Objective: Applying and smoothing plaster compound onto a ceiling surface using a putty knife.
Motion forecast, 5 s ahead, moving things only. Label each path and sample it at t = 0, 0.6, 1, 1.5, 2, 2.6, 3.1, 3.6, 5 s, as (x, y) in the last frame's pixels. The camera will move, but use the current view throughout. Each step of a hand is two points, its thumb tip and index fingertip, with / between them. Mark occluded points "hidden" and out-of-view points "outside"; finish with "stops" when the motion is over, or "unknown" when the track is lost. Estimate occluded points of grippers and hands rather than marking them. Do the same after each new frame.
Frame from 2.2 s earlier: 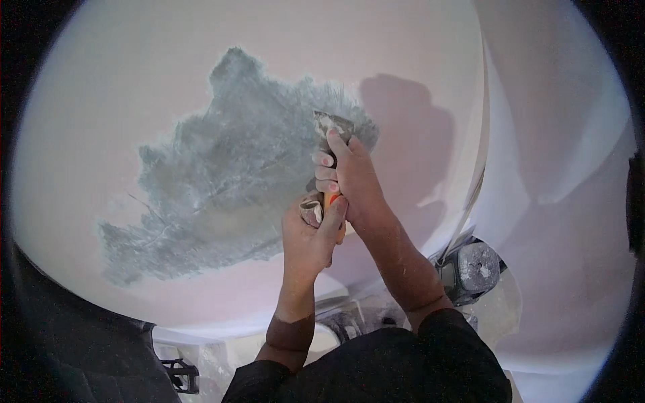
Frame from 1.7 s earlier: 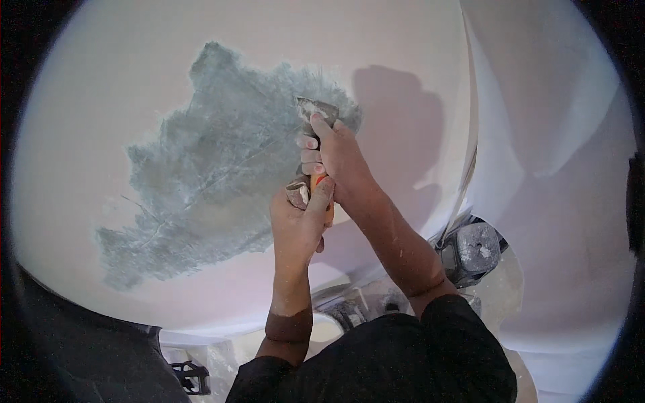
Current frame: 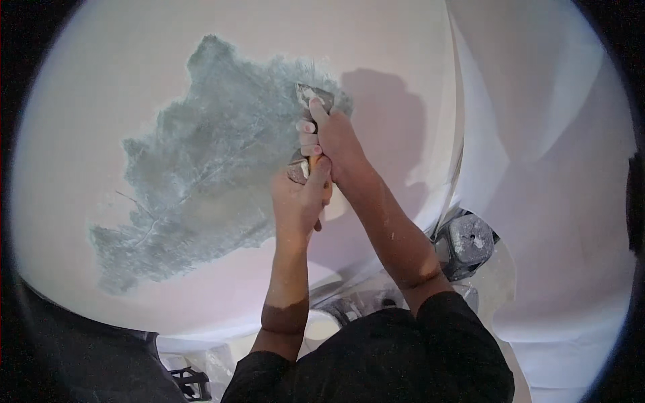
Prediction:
putty knife with orange handle: (316, 134) (320, 129) (322, 126) (322, 125) (321, 125) (322, 129) (319, 128) (308, 116) (306, 124)
rolled sandpaper and dark-handled tool bundle: (298, 171) (300, 166) (302, 162) (301, 161) (300, 161) (301, 163) (298, 164) (278, 150) (286, 155)
left hand: (325, 157)/(323, 180) (328, 159)/(325, 180) (328, 149)/(323, 168) (329, 152)/(327, 174) (328, 152)/(324, 173) (331, 148)/(325, 171) (326, 153)/(321, 174) (309, 144)/(306, 167) (318, 146)/(308, 169)
right hand: (311, 100)/(310, 112) (316, 96)/(315, 109) (316, 91)/(314, 103) (317, 92)/(313, 103) (316, 94)/(311, 106) (318, 92)/(314, 103) (314, 92)/(311, 105) (309, 82)/(306, 97) (305, 85)/(302, 98)

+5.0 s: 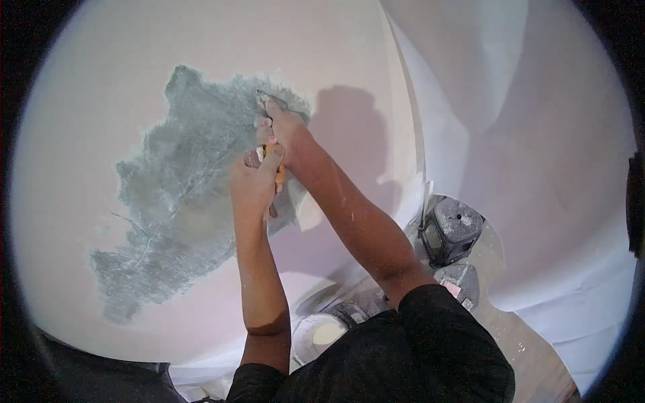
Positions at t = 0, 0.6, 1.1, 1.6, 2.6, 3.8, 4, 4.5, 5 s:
putty knife with orange handle: (270, 131) (274, 122) (273, 127) (291, 161) (302, 126) (252, 231) (283, 251) (353, 205) (291, 148)
rolled sandpaper and dark-handled tool bundle: (255, 157) (258, 151) (257, 155) (280, 194) (323, 326) (288, 381) (293, 372) (296, 335) (287, 291)
left hand: (280, 145)/(276, 167) (282, 142)/(278, 161) (280, 143)/(280, 162) (301, 177)/(302, 201) (338, 321)/(340, 316) (294, 374)/(296, 372) (300, 364)/(301, 363) (307, 327)/(308, 327) (297, 283)/(298, 283)
right hand: (266, 99)/(264, 110) (274, 93)/(267, 107) (269, 101)/(262, 108) (285, 128)/(278, 149) (309, 166)/(313, 158) (273, 250)/(255, 230) (291, 264)/(277, 243) (358, 222)/(359, 202) (306, 170)/(294, 146)

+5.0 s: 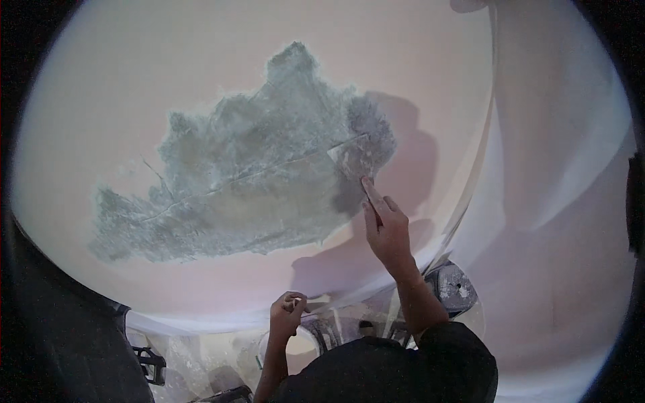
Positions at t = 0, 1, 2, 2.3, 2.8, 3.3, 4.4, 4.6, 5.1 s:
putty knife with orange handle: (363, 179) (350, 174) (349, 174) (349, 175) (347, 178) (338, 174) (346, 178) (343, 178) (350, 181)
rolled sandpaper and dark-handled tool bundle: (290, 303) (294, 290) (318, 191) (318, 191) (318, 190) (315, 188) (319, 190) (318, 189) (322, 195)
left hand: (303, 300)/(304, 300) (309, 286)/(309, 286) (326, 186)/(323, 154) (322, 188)/(322, 149) (320, 191)/(320, 148) (318, 188)/(317, 143) (324, 192)/(321, 148) (323, 192)/(320, 146) (330, 195)/(324, 154)
right hand: (367, 207)/(367, 180) (355, 205)/(354, 176) (354, 205)/(352, 175) (354, 206)/(353, 178) (350, 208)/(350, 180) (343, 209)/(346, 172) (349, 215)/(352, 178) (346, 216)/(348, 178) (353, 211)/(357, 178)

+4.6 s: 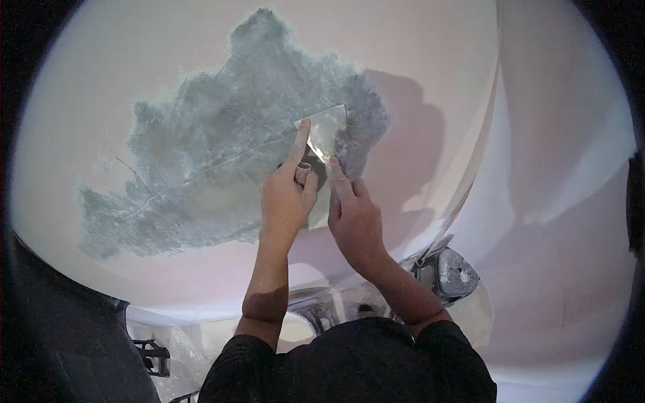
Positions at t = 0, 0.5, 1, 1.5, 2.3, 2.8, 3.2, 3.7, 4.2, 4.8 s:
putty knife with orange handle: (331, 159) (338, 162) (348, 178) (328, 173) (337, 140) (332, 137) (351, 149) (340, 139) (338, 139) (336, 136)
rolled sandpaper and dark-handled tool bundle: (302, 173) (307, 179) (324, 203) (310, 194) (313, 156) (308, 154) (334, 181) (340, 181) (338, 178) (336, 176)
left hand: (308, 175)/(302, 124) (317, 179)/(308, 133) (344, 192)/(344, 193) (334, 178)/(339, 186) (341, 133)/(340, 146) (333, 130)/(336, 138) (352, 164)/(348, 165) (363, 161)/(362, 160) (363, 158)/(363, 168) (358, 156)/(361, 164)
right hand: (335, 202)/(336, 160) (342, 197)/(345, 160) (347, 207)/(365, 175) (338, 220)/(341, 209) (350, 186)/(348, 181) (369, 171)/(368, 175) (346, 106)/(354, 122) (326, 89)/(338, 102) (324, 86)/(342, 107) (321, 80)/(338, 102)

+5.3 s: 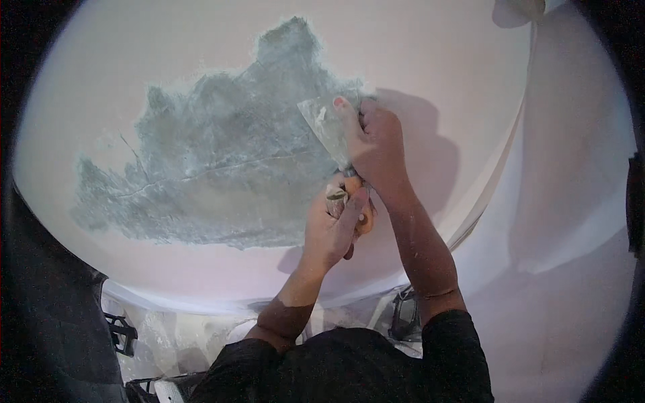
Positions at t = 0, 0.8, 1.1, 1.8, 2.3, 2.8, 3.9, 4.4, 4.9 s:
putty knife with orange handle: (344, 163) (324, 164) (322, 164) (296, 212) (264, 247) (260, 287) (248, 347) (226, 310) (178, 287)
rolled sandpaper and dark-handled tool bundle: (336, 203) (312, 206) (304, 206) (281, 252) (243, 289) (234, 321) (234, 369) (209, 338) (171, 314)
left hand: (363, 186)/(361, 195) (339, 191)/(339, 187) (335, 191)/(334, 185) (306, 241)/(306, 228) (271, 284)/(272, 265) (264, 324)/(264, 308) (258, 372)/(251, 375) (233, 338)/(231, 336) (189, 306)/(188, 306)
right hand: (340, 104)/(356, 130) (323, 100)/(336, 129) (321, 100)/(336, 127) (365, 185)/(350, 193) (307, 233)/(278, 209) (325, 247)/(317, 220) (241, 323)/(248, 332) (330, 252)/(320, 272) (257, 254)/(222, 233)

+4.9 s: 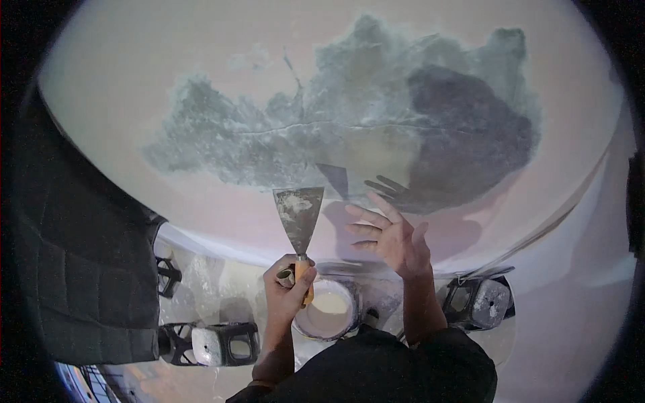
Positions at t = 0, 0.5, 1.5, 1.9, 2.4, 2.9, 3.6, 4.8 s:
putty knife with orange handle: (300, 246) (296, 245) (267, 310) (245, 274) (227, 211) (231, 195) (231, 197) (234, 191)
rolled sandpaper and dark-handled tool bundle: (285, 276) (284, 274) (246, 323) (229, 294) (209, 229) (215, 209) (216, 205) (218, 203)
left hand: (313, 269)/(309, 267) (308, 267)/(304, 264) (259, 327)/(266, 320) (240, 296)/(245, 284) (215, 229)/(213, 214) (217, 205)/(213, 176) (219, 202)/(217, 173) (222, 202)/(218, 169)
right hand: (430, 221)/(369, 192) (337, 258)/(333, 239) (257, 335)/(259, 323) (243, 302)/(245, 288) (226, 215)/(226, 220) (233, 196)/(236, 205) (232, 198)/(233, 212) (229, 192)/(239, 205)

